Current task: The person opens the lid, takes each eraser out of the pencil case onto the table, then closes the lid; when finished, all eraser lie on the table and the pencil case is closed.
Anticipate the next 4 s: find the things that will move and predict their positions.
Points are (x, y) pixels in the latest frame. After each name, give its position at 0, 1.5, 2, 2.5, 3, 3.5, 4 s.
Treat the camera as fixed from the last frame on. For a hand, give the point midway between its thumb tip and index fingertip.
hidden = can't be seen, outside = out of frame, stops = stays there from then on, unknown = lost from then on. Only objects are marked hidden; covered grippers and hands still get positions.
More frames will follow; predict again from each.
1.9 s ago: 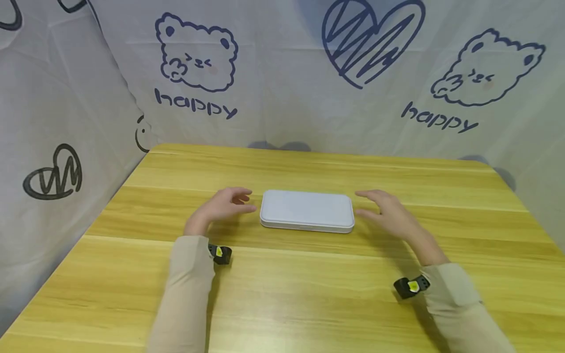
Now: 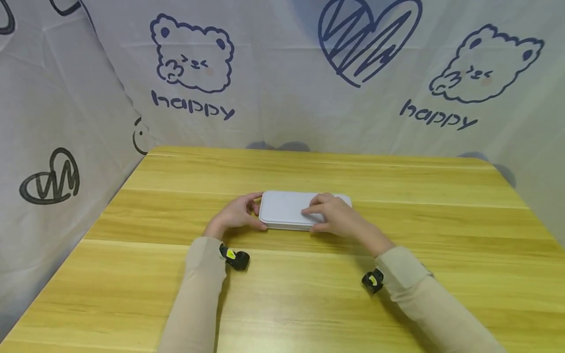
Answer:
white pencil case lid: (305, 208) (305, 207) (306, 207) (306, 206) (305, 204) (303, 199) (304, 191)
right hand: (302, 220) (303, 220) (303, 221) (303, 222) (302, 218) (304, 211) (306, 198)

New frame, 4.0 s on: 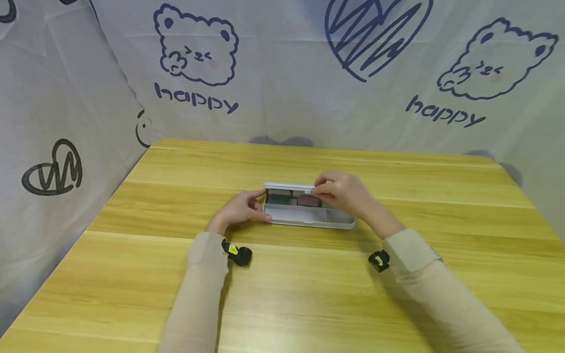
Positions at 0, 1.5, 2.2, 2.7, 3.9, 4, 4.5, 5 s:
white pencil case lid: (307, 187) (310, 172) stops
right hand: (310, 194) (316, 173) (316, 175) (314, 177) (328, 184) (330, 186) (335, 195) (334, 202)

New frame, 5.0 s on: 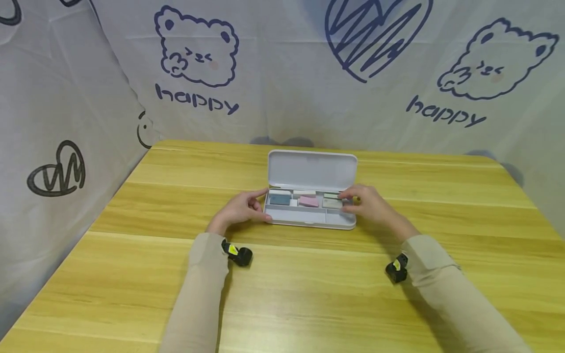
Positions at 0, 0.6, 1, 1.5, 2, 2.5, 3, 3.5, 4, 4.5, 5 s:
light gray eraser: (333, 204) (332, 203) (333, 203) (331, 203) (333, 197) (348, 189) (361, 189) (364, 192) (363, 197) stops
right hand: (335, 202) (334, 204) (333, 204) (332, 201) (335, 195) (349, 188) (362, 188) (364, 192) (364, 193) (364, 195) (362, 190)

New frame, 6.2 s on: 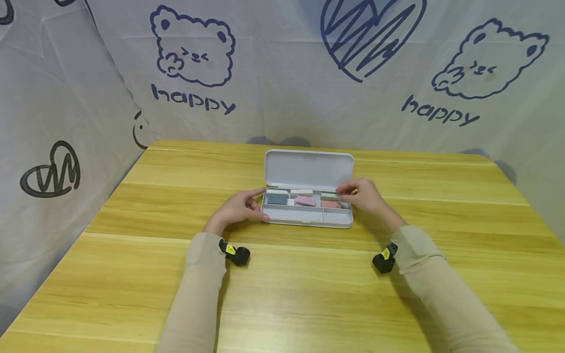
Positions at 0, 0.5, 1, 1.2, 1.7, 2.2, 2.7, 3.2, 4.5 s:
pale green eraser: (330, 195) (330, 195) (329, 196) (330, 197) (329, 197) (328, 196) (327, 197) (335, 197) (376, 199)
right hand: (333, 194) (333, 196) (332, 196) (332, 197) (331, 197) (330, 194) (328, 193) (337, 194) (377, 193)

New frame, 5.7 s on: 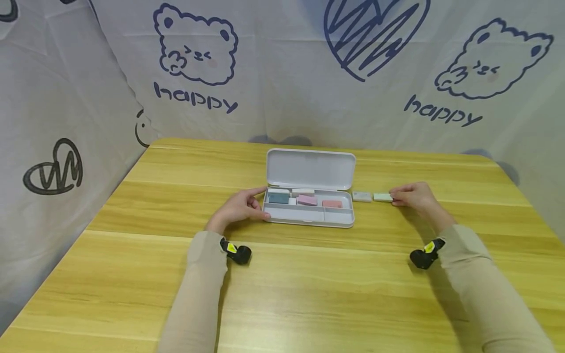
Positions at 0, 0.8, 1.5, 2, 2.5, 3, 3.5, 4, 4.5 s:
right hand: (384, 192) (381, 187) (356, 185) (336, 190) (330, 199) (330, 200) (328, 200) (330, 201) (332, 197)

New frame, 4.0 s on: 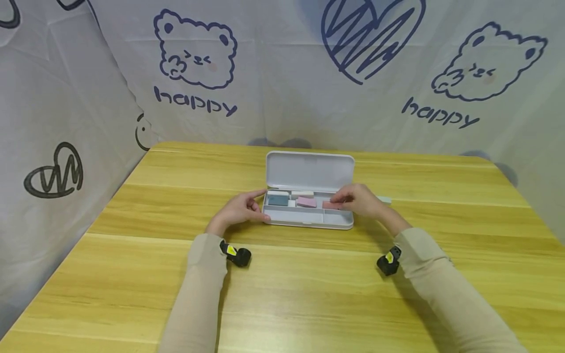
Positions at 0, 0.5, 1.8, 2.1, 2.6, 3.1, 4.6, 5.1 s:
salmon pink eraser: (331, 206) (331, 205) (359, 199) (372, 200) (389, 200) (402, 196) (402, 201) (402, 201)
right hand: (329, 203) (331, 199) (358, 193) (366, 198) (383, 196) (397, 194) (397, 196) (394, 187)

